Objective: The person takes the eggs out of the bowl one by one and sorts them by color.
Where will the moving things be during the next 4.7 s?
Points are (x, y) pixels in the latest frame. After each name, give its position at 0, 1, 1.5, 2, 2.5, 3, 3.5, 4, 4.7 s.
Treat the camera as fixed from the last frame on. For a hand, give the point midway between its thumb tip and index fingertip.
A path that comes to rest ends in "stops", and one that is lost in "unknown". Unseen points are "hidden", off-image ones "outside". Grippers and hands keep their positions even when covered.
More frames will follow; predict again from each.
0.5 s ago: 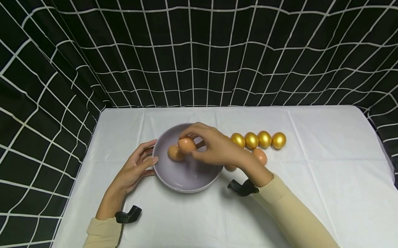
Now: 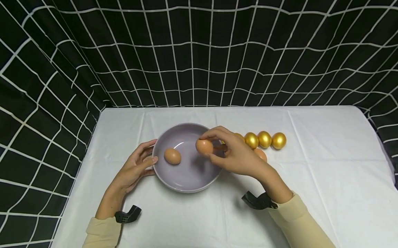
brown egg: (204, 146) (263, 143) (274, 146) (275, 152) (274, 155) stops
right hand: (213, 145) (266, 141) (275, 144) (275, 148) (273, 151) (272, 152) (274, 147) (250, 139) (211, 136)

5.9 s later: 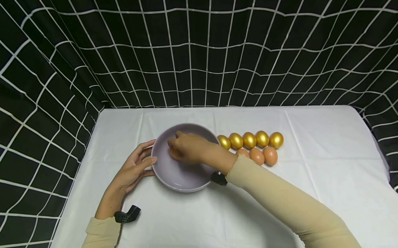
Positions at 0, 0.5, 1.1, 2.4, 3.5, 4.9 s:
brown egg: hidden hidden (175, 148) (216, 146) (288, 141) hidden
right hand: (184, 148) (182, 150) (182, 147) (222, 146) (286, 140) unknown

